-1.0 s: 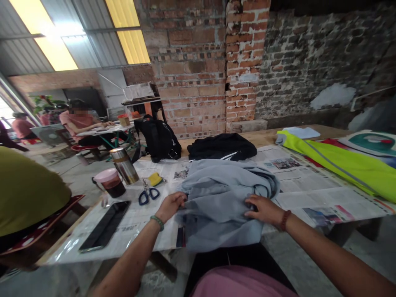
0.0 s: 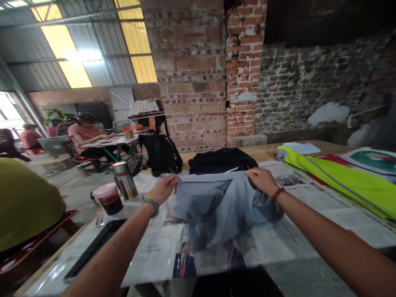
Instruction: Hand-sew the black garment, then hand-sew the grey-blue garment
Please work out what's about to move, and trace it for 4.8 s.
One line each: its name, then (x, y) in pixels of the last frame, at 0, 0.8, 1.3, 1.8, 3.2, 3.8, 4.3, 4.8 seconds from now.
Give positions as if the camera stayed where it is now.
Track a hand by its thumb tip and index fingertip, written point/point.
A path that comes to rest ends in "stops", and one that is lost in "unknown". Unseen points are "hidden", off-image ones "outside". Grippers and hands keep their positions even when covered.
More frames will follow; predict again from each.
left hand: (181, 177)/(180, 174) (187, 246)/(191, 248) (244, 254)/(251, 242) unknown
right hand: (247, 172)/(246, 178) (262, 220)/(274, 230) (260, 218)/(272, 227) (269, 218)/(265, 221) (248, 239)/(243, 239) (245, 235)/(241, 234) (253, 227)/(250, 224) (244, 227)/(244, 233)

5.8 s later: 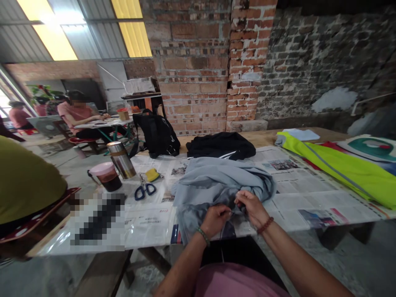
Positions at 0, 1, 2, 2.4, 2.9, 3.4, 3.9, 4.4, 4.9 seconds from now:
sewing needle with thread: (235, 202) (245, 148) (230, 194) (231, 205) (228, 202) (225, 198) (225, 200) (226, 212) (228, 209)
left hand: (230, 213)/(234, 216) (226, 214)/(230, 212) (227, 213)/(232, 212) (227, 214)/(230, 214) (227, 214)/(231, 213) (227, 214)/(232, 214) (225, 213)/(229, 212) (227, 212)/(227, 202) (227, 214)/(229, 204)
right hand: (236, 194)/(237, 198) (250, 144)/(252, 143) (237, 194)/(230, 195) (239, 207)/(230, 207) (236, 203)/(228, 203) (230, 205)/(223, 199) (232, 207)/(224, 201) (230, 216)/(226, 215) (232, 211)/(228, 212)

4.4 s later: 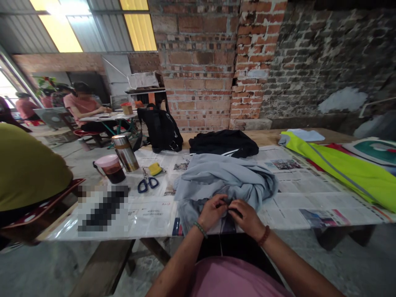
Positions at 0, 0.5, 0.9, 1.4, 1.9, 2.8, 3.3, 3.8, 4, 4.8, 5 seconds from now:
sewing needle with thread: (228, 207) (230, 204) (230, 200) (236, 188) (237, 168) (252, 145) (262, 139) (252, 179) (243, 215) (224, 220) (223, 219)
left hand: (228, 208)/(229, 198) (228, 209)/(230, 200) (225, 209)/(231, 201) (227, 209)/(231, 201) (227, 209)/(230, 201) (227, 209)/(231, 201) (227, 209)/(231, 201) (222, 216)/(229, 206) (218, 216)/(224, 212) (219, 216)/(222, 218) (220, 217)/(222, 220)
right hand: (231, 212)/(227, 210) (233, 206)/(229, 208) (235, 203)/(231, 203) (239, 186)/(239, 191) (239, 165)/(241, 166) (259, 143)/(257, 143) (265, 138)/(263, 138) (255, 181)/(253, 178) (247, 218)/(243, 217) (228, 225)/(226, 231) (227, 224)/(226, 230)

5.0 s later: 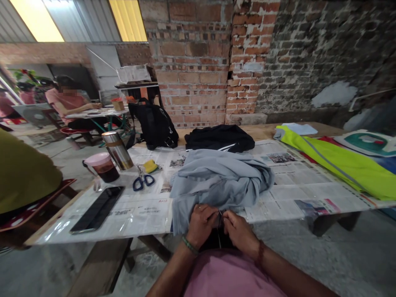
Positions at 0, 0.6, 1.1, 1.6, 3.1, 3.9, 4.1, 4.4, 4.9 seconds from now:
sewing needle with thread: (220, 214) (221, 213) (222, 209) (221, 203) (251, 148) (257, 143) (242, 164) (222, 207) (219, 209)
left hand: (218, 212)/(220, 215) (217, 214)/(220, 216) (216, 213)/(219, 215) (215, 213)/(219, 216) (216, 214)/(220, 215) (215, 215)/(219, 214) (212, 216)/(217, 216) stops
right hand: (225, 218)/(223, 225) (233, 202)/(228, 198) (224, 212)/(220, 208) (223, 201)/(221, 206) (259, 140)/(261, 143) (265, 138)/(267, 140) (244, 166)/(244, 164) (227, 208)/(221, 210) (226, 211)/(220, 214)

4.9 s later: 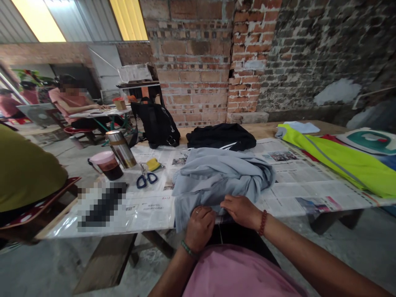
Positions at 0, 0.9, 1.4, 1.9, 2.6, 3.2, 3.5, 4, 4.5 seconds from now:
sewing needle with thread: (220, 205) (222, 197) (215, 208) (214, 206) (228, 180) (251, 159) (258, 154) (251, 161) (243, 181)
left hand: (213, 216)/(218, 215) (214, 209)/(216, 211) (214, 208)/(216, 216) (213, 207)/(215, 216) (214, 208)/(215, 215) (213, 207)/(215, 214) (214, 207)/(215, 215) (213, 207)/(215, 214) (206, 209)/(214, 207)
right hand: (227, 207)/(221, 210) (228, 201)/(221, 198) (217, 210)/(216, 212) (216, 206)/(214, 209) (229, 179)/(230, 179) (255, 155)/(256, 156) (265, 151)/(265, 151) (254, 161)/(253, 161) (243, 181)/(241, 183)

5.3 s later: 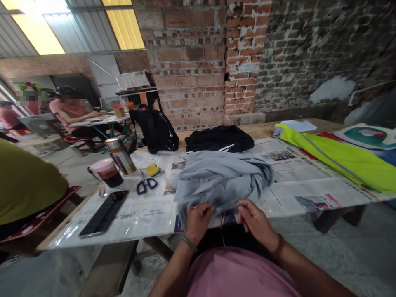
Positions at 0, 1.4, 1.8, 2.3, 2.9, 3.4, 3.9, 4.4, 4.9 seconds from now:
grey-blue garment: (221, 181) (221, 181) (220, 182) (220, 181) (220, 181) (221, 180) (221, 181) (220, 182) (211, 184)
sewing needle with thread: (238, 206) (220, 214) (228, 207) (226, 194) (221, 203) (216, 210) (224, 194) (229, 171) (232, 146)
left hand: (213, 208)/(215, 211) (216, 214)/(218, 217) (213, 213)/(219, 212) (213, 214)/(218, 211) (213, 215)/(219, 211) (212, 215)/(217, 214) stops
right hand: (239, 208)/(235, 208) (221, 216)/(220, 221) (230, 207)/(227, 209) (229, 195)/(224, 199) (244, 237)/(232, 224) (218, 209)/(216, 210) (223, 192)/(227, 198) (231, 173)/(230, 170) (235, 146)/(234, 145)

